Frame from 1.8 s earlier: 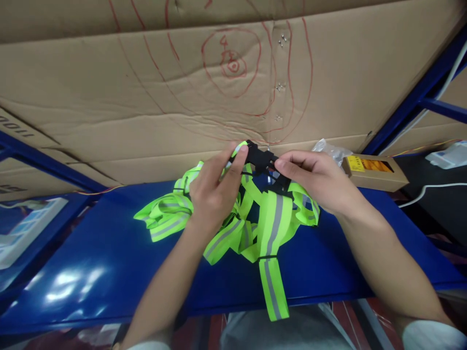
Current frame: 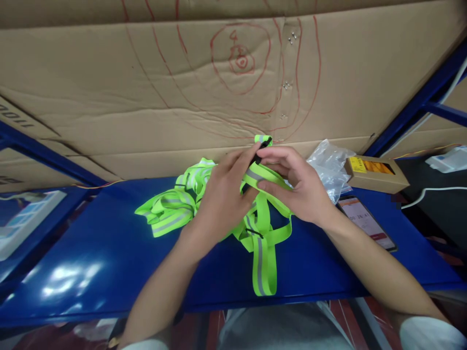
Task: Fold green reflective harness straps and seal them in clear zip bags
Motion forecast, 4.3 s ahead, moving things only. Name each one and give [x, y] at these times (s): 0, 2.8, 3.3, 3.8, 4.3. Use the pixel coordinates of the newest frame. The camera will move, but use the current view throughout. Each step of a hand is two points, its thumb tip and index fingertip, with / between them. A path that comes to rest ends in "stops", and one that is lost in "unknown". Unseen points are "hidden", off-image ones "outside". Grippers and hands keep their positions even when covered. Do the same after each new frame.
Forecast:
green reflective harness: [263, 206] [243, 215] [256, 227] [243, 226] [244, 232]
left hand: [254, 184]/[263, 148] [147, 262]/[126, 261] [185, 307]/[191, 286] [206, 315]/[209, 303] [232, 325]/[242, 307]
right hand: [260, 184]/[257, 156] [335, 179]/[333, 194] unknown

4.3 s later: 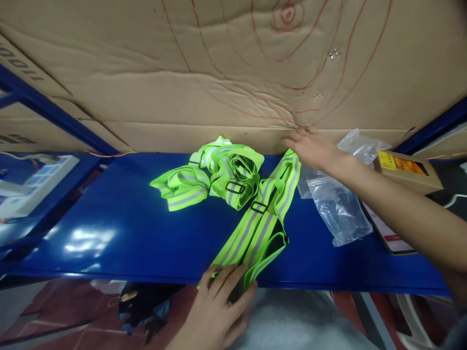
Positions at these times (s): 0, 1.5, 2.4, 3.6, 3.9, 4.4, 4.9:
green reflective harness: [261, 216] [265, 216] [265, 225] [270, 233] [271, 234] [272, 237] [275, 248]
left hand: [246, 301]/[256, 287] [226, 302]/[237, 302] [234, 304]/[242, 283] [258, 293]/[257, 275] [260, 272]/[256, 255] [262, 289]/[261, 263] [271, 276]/[259, 262]
right hand: [297, 150]/[283, 146] [256, 321]/[246, 294] [261, 318]/[255, 282] [282, 292]/[280, 276] [283, 273]/[282, 255] [285, 292]/[281, 262] [289, 281]/[288, 262]

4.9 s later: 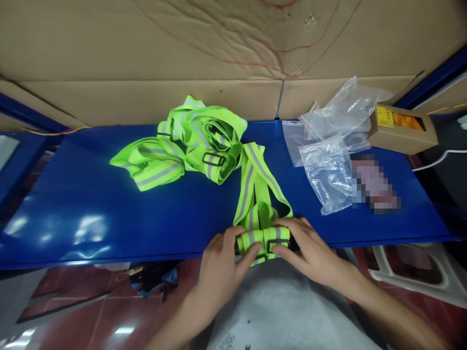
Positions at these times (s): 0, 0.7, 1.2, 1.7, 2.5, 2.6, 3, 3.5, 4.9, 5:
green reflective harness: [261, 219] [263, 229] [262, 220] [257, 225] [252, 235] [249, 234] [250, 236] [247, 235] [281, 265] [291, 273]
left hand: [257, 245]/[246, 234] [251, 261]/[252, 232] [254, 237]/[242, 222] [256, 256]/[250, 231] [244, 237]/[230, 224] [244, 235]/[229, 223] [236, 228]/[238, 231] [251, 258]/[240, 220] [275, 291]/[263, 217] [282, 299]/[273, 222]
right hand: [275, 248]/[275, 231] [276, 265]/[273, 229] [272, 231]/[269, 216] [272, 251]/[272, 214] [263, 228]/[269, 219] [266, 227]/[269, 219] [263, 254]/[249, 228] [256, 252]/[243, 225] [281, 291]/[266, 252] [290, 298]/[275, 260]

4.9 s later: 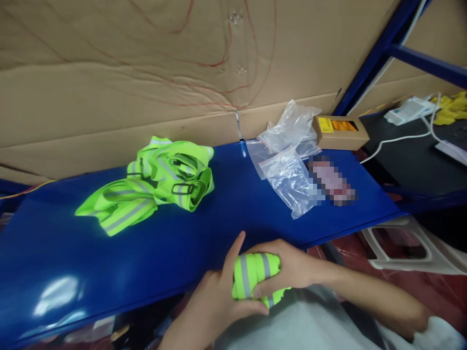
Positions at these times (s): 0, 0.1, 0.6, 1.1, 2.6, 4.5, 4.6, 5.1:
green reflective harness: [258, 277] [268, 282] [333, 219] [422, 183] [287, 188] [264, 192] [264, 190] [264, 183]
clear zip bag: [290, 181] [290, 181] [290, 175] [298, 188] [245, 164] [227, 186] [233, 185] [253, 183]
left hand: [259, 305]/[238, 233] [267, 312]/[248, 236] [277, 172]/[273, 153] [288, 194]/[291, 192] [263, 200]/[261, 209] [260, 197]/[252, 181] [270, 190]/[259, 179] [288, 185]/[275, 174]
right hand: [255, 303]/[242, 267] [263, 307]/[251, 273] [335, 222]/[328, 212] [369, 210]/[383, 156] [278, 192]/[283, 179] [266, 197]/[271, 181] [266, 198]/[275, 181] [272, 184]/[278, 163]

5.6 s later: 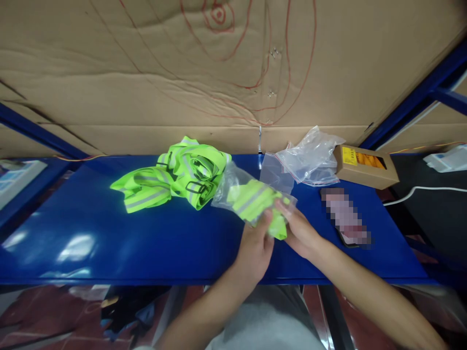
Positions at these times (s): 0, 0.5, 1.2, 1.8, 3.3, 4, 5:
green reflective harness: [259, 205] [247, 194] [243, 202] [253, 219] [239, 237] [239, 240] [236, 249]
clear zip bag: [252, 198] [249, 192] [248, 204] [255, 224] [238, 236] [238, 238] [237, 245]
left hand: [267, 206]/[266, 196] [264, 205]/[267, 198] [265, 215]/[267, 209] [245, 266]/[247, 248] [242, 197]/[248, 201] [244, 200]/[246, 202] [256, 219]/[257, 217]
right hand: [275, 198]/[264, 193] [263, 221]/[262, 200] [268, 218]/[262, 216] [272, 229]/[274, 222] [253, 205]/[260, 209] [251, 208]/[257, 208] [246, 213]/[250, 210]

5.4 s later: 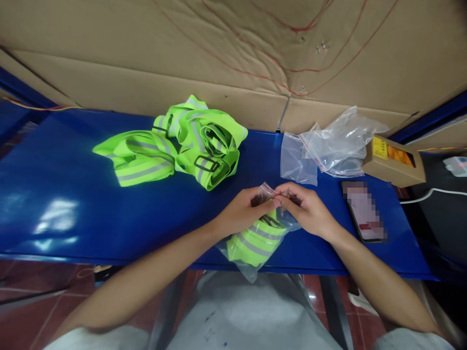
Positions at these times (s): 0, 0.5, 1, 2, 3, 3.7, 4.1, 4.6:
green reflective harness: [256, 240] [256, 237] [256, 236] [254, 231] [246, 212] [250, 222] stops
clear zip bag: [258, 235] [258, 234] [255, 234] [253, 227] [246, 206] [249, 215] stops
left hand: [281, 204]/[275, 206] [274, 190]/[275, 195] [272, 187]/[270, 192] [266, 186]/[261, 188] [259, 180]/[254, 176] [267, 186]/[263, 187] stops
right hand: [275, 197]/[273, 198] [274, 202]/[275, 200] [274, 198]/[277, 202] [278, 197]/[279, 200] [287, 187]/[285, 183] [285, 192]/[287, 194] stops

